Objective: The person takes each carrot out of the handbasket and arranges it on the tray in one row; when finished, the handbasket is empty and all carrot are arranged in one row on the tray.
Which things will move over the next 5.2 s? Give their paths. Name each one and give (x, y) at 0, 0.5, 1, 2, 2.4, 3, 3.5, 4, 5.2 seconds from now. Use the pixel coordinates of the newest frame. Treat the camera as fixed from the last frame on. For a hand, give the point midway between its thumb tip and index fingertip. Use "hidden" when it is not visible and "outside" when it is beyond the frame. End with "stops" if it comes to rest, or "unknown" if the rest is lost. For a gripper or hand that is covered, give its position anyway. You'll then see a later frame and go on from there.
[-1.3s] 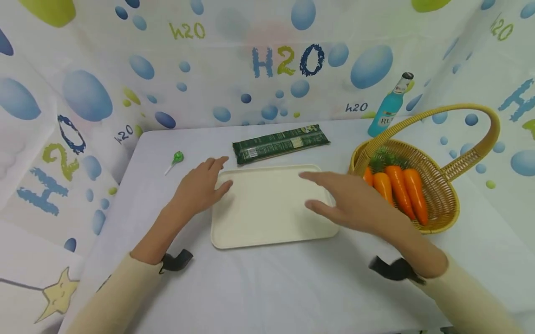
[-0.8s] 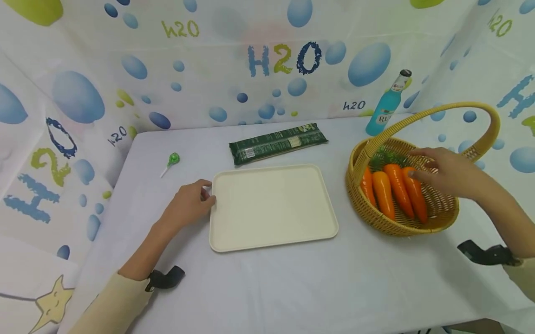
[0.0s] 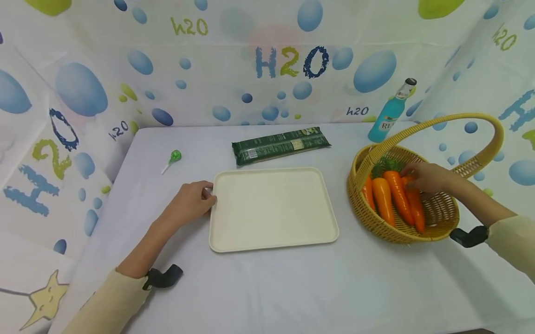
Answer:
orange toy carrot: (415, 201) (420, 191) (436, 192) (246, 199) (225, 204) stops
right hand: (396, 182) (406, 171) (421, 166) (230, 175) (212, 183) (210, 185) (236, 184) (372, 203) (381, 184)

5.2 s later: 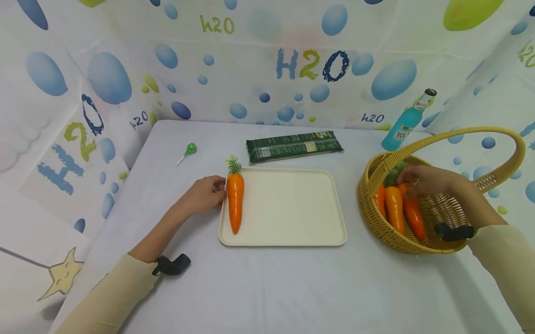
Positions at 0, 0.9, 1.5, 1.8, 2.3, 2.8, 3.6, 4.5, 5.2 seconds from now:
orange toy carrot: (412, 209) (436, 202) (438, 211) (382, 202) (277, 197) (257, 197) stops
right hand: (394, 191) (418, 179) (421, 176) (368, 172) (265, 175) (246, 178) (263, 169) (385, 197) (380, 197)

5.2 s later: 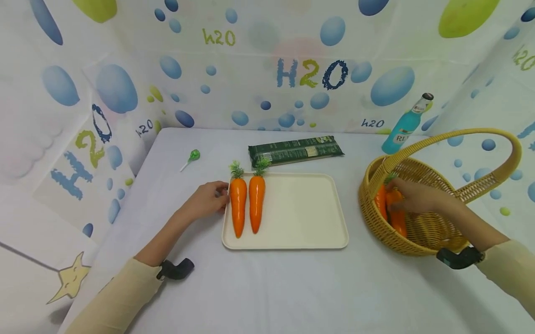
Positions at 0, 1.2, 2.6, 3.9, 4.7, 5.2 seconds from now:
light orange toy carrot: (397, 212) (420, 206) (281, 202) (273, 203) stops
right hand: (380, 200) (403, 181) (268, 183) (340, 173) (388, 172) (368, 184)

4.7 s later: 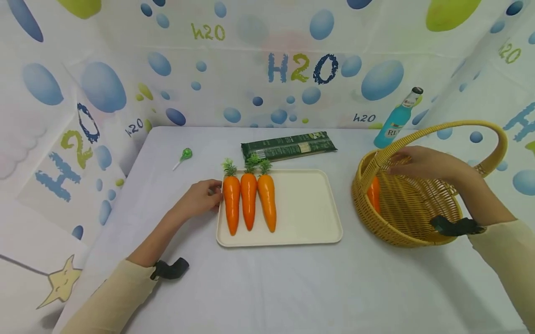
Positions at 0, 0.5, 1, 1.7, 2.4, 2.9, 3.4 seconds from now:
orange toy carrot: (374, 195) (372, 196) (385, 197) (412, 197) (357, 208) (291, 194) (284, 202)
right hand: (380, 166) (360, 178) unknown

